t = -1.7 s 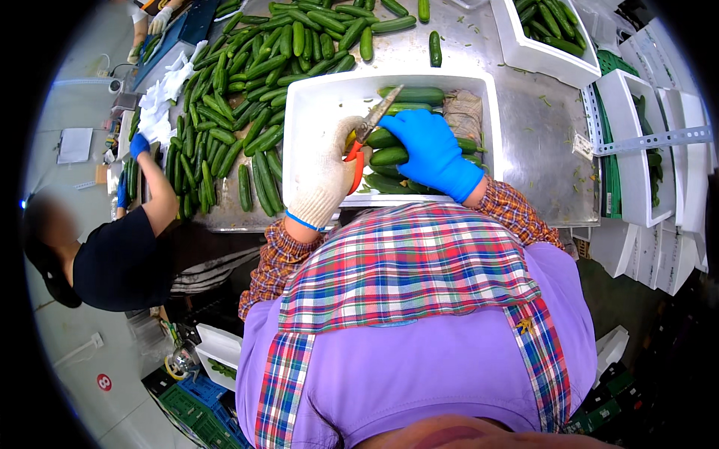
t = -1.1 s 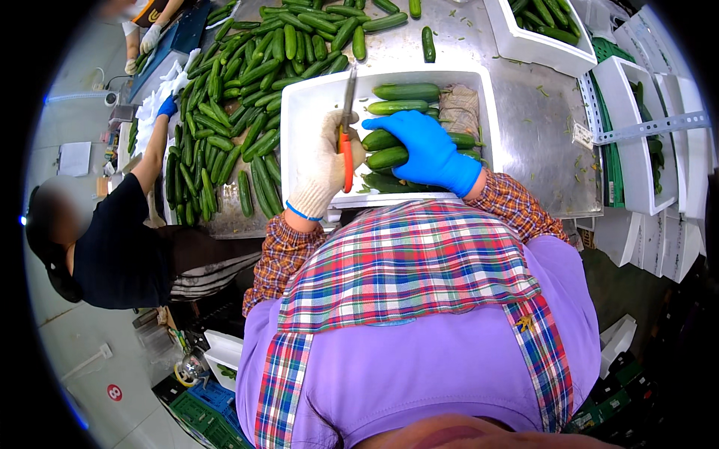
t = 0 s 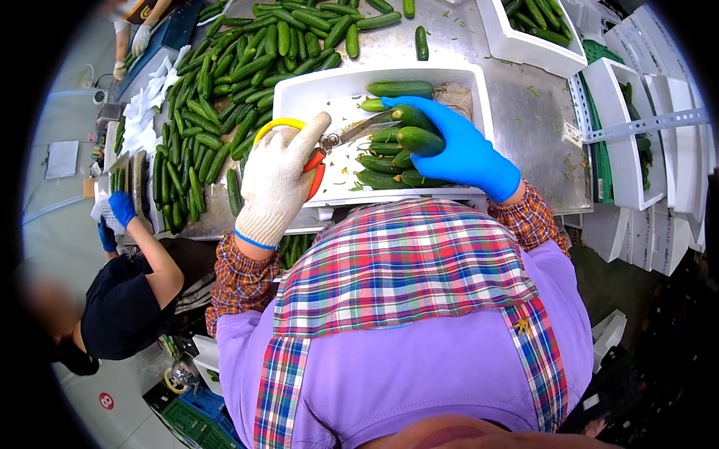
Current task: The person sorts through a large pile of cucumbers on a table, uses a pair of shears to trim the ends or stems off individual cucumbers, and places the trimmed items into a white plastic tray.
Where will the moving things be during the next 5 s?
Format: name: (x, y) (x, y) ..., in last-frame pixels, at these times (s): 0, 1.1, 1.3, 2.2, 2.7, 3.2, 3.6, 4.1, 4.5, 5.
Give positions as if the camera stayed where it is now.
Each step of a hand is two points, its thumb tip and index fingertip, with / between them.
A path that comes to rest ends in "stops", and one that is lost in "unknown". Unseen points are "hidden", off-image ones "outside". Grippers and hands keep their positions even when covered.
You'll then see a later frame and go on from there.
shears with orange and yellow handles: (329, 143) (348, 147) (359, 145) (372, 141) (354, 129) (335, 125) (341, 133) (344, 134) (316, 148) (315, 145)
pair of green cucumbers: (418, 130) (453, 103) (443, 109) (434, 109) (434, 109) (430, 118) (416, 128) (385, 129) (321, 55) hidden
left hand: (305, 160)/(325, 117) (334, 156)/(347, 123) (344, 153)/(360, 121) (357, 150)/(372, 117) (363, 149)/(356, 114) (355, 143)/(346, 116) (363, 145)/(350, 111) (364, 147)/(353, 122) (339, 155)/(324, 137) (336, 151)/(323, 135)
right hand: (416, 159)/(396, 105) (463, 77)/(419, 74) (456, 84)/(415, 81) (454, 86)/(414, 80) (447, 86)/(411, 79) (428, 119)/(399, 88) (426, 132)/(384, 99) (371, 142)/(355, 112) (324, 24)/(314, 34) (361, 36)/(342, 36)

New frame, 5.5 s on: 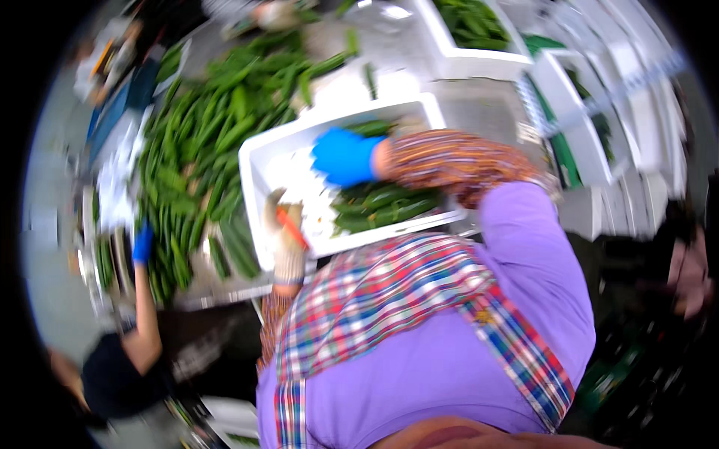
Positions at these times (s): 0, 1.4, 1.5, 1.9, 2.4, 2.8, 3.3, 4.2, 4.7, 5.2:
shears with orange and yellow handles: (281, 216) (262, 207) (264, 202) (264, 206) (264, 206) (269, 206) (324, 177) (284, 187) (325, 174) (289, 182)
bunch of three green cucumbers: hidden hidden hidden (346, 170) (352, 172) (342, 153) (349, 171) (342, 183) (345, 194) (342, 195)
left hand: (294, 206)/(281, 192) (281, 208)/(267, 193) (281, 206)/(269, 191) (281, 209)/(266, 195) (284, 208)/(273, 197) (293, 207)/(279, 194) (333, 196)/(317, 165) (310, 192)/(289, 165) (329, 192)/(318, 167) (312, 191)/(288, 164)
right hand: (330, 178)/(329, 169) (325, 183)/(320, 155) (329, 182)/(325, 158) (349, 186)/(315, 161) (362, 186)/(326, 171) (333, 181)/(296, 136) (343, 190)/(309, 145) (338, 203)/(302, 141) (344, 206)/(303, 161) (339, 219)/(301, 155)

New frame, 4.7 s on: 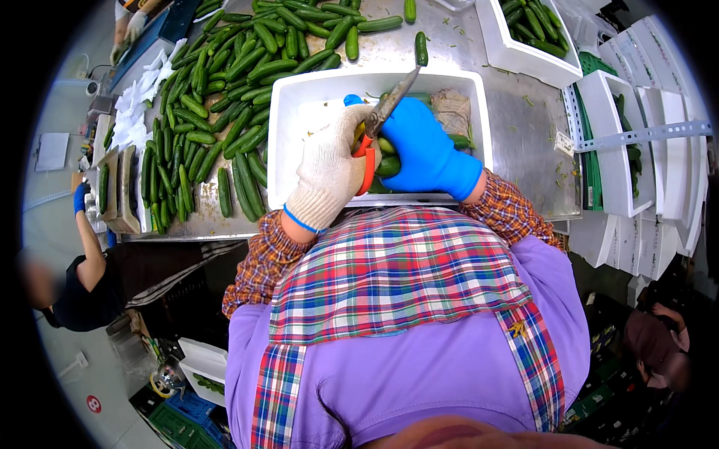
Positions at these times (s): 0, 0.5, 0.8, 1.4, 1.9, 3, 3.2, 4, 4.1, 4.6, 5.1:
shears with orange and yellow handles: (373, 123) (332, 122) (359, 119) (316, 130) (350, 139) (370, 144) (376, 143) (389, 120) (396, 120) (355, 119) (345, 154)
bunch of three green cucumbers: (389, 150) (389, 149) (388, 153) (436, 113) (448, 109) (427, 110) (423, 113) (425, 108) (425, 108) (419, 115) (435, 117)
left hand: (373, 144)/(369, 114) (355, 138)/(336, 103) (362, 137)/(350, 107) (317, 142)/(310, 112) (340, 154)/(348, 121) (360, 154)/(370, 120) (358, 154)/(374, 119) (400, 144)/(390, 96) (403, 143)/(399, 96) (378, 137)/(367, 101) (324, 167)/(348, 127)
right hand: (383, 163)/(355, 103) (376, 174)/(358, 95) (379, 175)/(360, 111) (475, 82)/(421, 65) (480, 87)/(422, 80) (474, 85)/(423, 84) (470, 87)/(422, 87) (410, 108)/(423, 71) (403, 116)/(418, 71) (375, 151)/(412, 69) (399, 141)/(424, 70)

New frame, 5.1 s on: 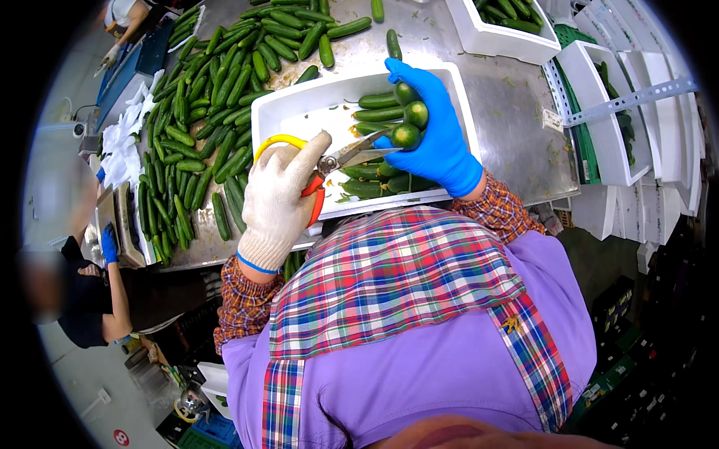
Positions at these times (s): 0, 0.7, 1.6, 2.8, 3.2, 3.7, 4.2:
shears with orange and yellow handles: (327, 165) (333, 167) (326, 150) (306, 161) (303, 163) (300, 152) (297, 149)
bunch of three green cucumbers: (410, 114) (409, 117) (412, 119) (249, 70) (192, 115) hidden hidden
left hand: (308, 180)/(325, 138) (307, 184)/(330, 143) (310, 168)/(321, 129) (320, 166)/(307, 150) (318, 168)/(303, 152) (315, 161)/(303, 146) (315, 159)/(303, 143)
right hand: (378, 144)/(392, 68) (383, 147)/(387, 73) (385, 146)/(390, 75) (256, 29)/(240, 51) (225, 41)/(214, 71) (374, 91)/(367, 79) (399, 133)/(398, 112)

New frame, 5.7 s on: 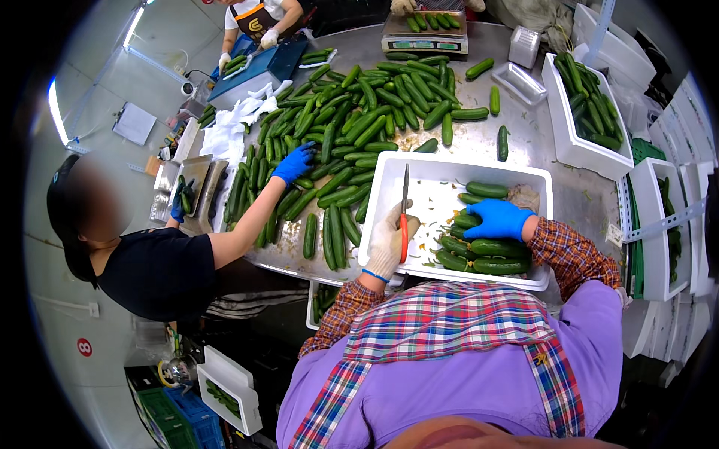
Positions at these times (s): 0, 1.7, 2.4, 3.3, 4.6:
shears with orange and yellow handles: (403, 211) (403, 212) (402, 212) (403, 210) (416, 194)
pair of green cucumbers with blossoms: hidden (500, 212) (487, 258) (513, 188) (479, 207)
small green cucumber: hidden hidden hidden (526, 223) (462, 222)
left hand: (417, 222)/(409, 205) (416, 225)/(408, 209) (416, 223)/(408, 208) (415, 222)/(409, 207) (436, 212)/(429, 190)
right hand: (466, 239)/(471, 216) (498, 238)/(493, 216) (504, 284)/(485, 255) (544, 185)/(509, 155) (460, 238)/(459, 205)

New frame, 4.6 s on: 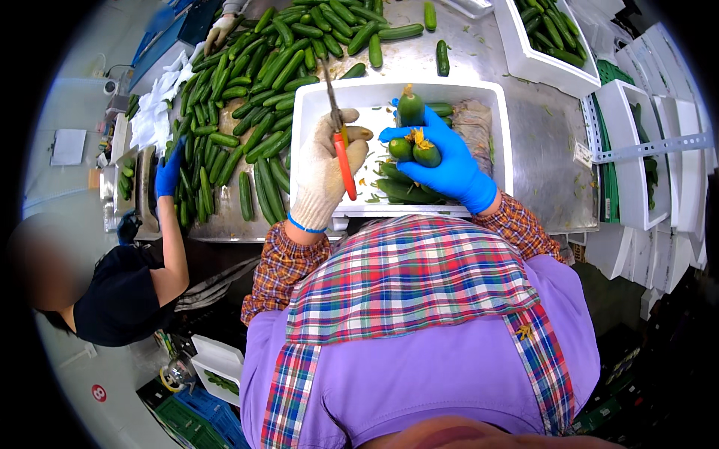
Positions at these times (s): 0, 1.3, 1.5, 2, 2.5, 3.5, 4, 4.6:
shears with orange and yellow handles: (338, 127) (346, 138) (360, 128) (357, 125) (335, 111) (356, 170) (358, 174) (378, 143)
pair of green cucumbers with blossoms: (418, 130) (432, 131) (420, 116) (404, 125) (400, 144) (420, 132) (417, 136) (408, 140)
small green cucumber: (400, 149) (366, 143) hidden hidden hidden (344, 131) stops
left hand: (366, 142)/(354, 118) (364, 156)/(358, 131) (388, 149)/(372, 118) (386, 135)/(370, 112) (365, 128)/(347, 96) (336, 183)/(356, 147) (337, 188)/(358, 151) (397, 165)/(385, 122)
right hand: (400, 168)/(394, 130) (427, 134)/(406, 111) (404, 148)/(398, 119) (394, 149)/(386, 127) (395, 165)/(382, 153) (408, 164)/(401, 141) (407, 171)/(397, 150) (395, 165)/(390, 149)

